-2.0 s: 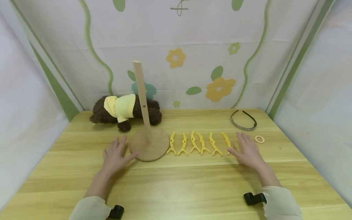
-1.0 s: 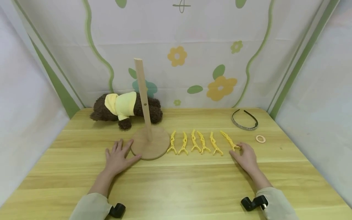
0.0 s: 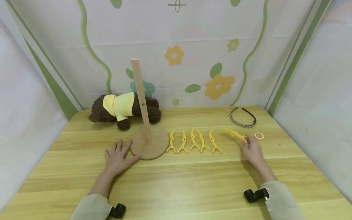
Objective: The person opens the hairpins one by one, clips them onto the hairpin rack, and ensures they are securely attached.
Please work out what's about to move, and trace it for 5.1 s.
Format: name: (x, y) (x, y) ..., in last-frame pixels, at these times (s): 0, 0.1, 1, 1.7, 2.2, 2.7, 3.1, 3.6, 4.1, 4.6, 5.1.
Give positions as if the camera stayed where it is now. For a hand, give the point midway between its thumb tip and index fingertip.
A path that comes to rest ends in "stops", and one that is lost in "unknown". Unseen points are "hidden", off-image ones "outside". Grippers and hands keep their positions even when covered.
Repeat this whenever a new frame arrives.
yellow hair clip: (234, 134) (234, 131) (192, 127) (159, 132) (152, 133) stops
right hand: (246, 138) (245, 136) (202, 132) (166, 134) (160, 134) (159, 135) (158, 134) (164, 128) (191, 131) (214, 137) (216, 147)

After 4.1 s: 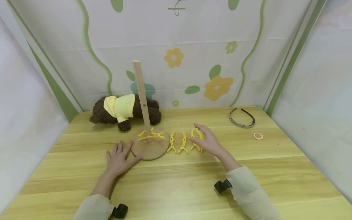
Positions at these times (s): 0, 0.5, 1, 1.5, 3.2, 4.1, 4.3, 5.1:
yellow hair clip: (212, 141) (212, 141) (212, 141) (215, 140) (183, 130) (153, 129) stops
right hand: (192, 131) (214, 137) (215, 147) (219, 147) (194, 131) (163, 127) (161, 126) (159, 125)

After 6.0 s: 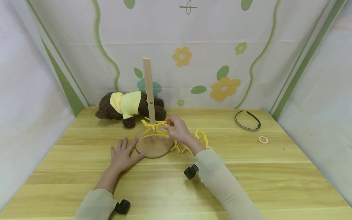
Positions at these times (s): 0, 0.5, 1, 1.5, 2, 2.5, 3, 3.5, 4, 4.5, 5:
yellow hair clip: (205, 138) (205, 138) (205, 138) (205, 138) (207, 141) (209, 141) (209, 140) (210, 138) (211, 137) (211, 135) (202, 126)
right hand: (163, 124) (167, 122) (193, 129) (212, 143) (213, 151) (213, 149) (214, 150) (218, 147) (220, 144) (219, 141) (212, 130)

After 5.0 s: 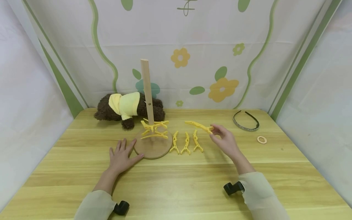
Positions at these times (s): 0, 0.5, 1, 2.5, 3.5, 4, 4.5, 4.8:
yellow hair clip: (199, 126) (182, 119) (171, 116) (153, 116) stops
right hand: (210, 131) (194, 121) (184, 117) (164, 115) (164, 116) (171, 113) (192, 124) (199, 133)

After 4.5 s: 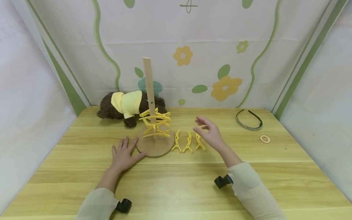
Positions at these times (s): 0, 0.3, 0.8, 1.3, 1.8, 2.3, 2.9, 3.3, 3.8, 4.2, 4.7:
yellow hair clip: (198, 140) (198, 140) (198, 139) (198, 139) (199, 140) (199, 139) (201, 138) (204, 138) (208, 131) (207, 124) (192, 114)
right hand: (195, 123) (201, 132) (201, 145) (203, 148) (205, 146) (204, 147) (208, 146) (212, 144) (219, 135) (219, 127) (206, 115)

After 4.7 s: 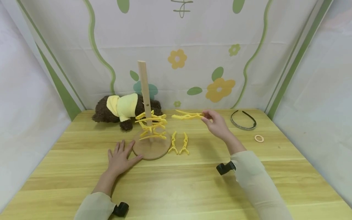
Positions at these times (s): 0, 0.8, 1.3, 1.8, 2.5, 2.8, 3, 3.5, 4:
yellow hair clip: (188, 116) (158, 109) (151, 109) stops
right hand: (202, 116) (172, 109) (163, 108) (161, 108) (161, 106) (168, 107) (176, 115) (187, 135) (187, 145)

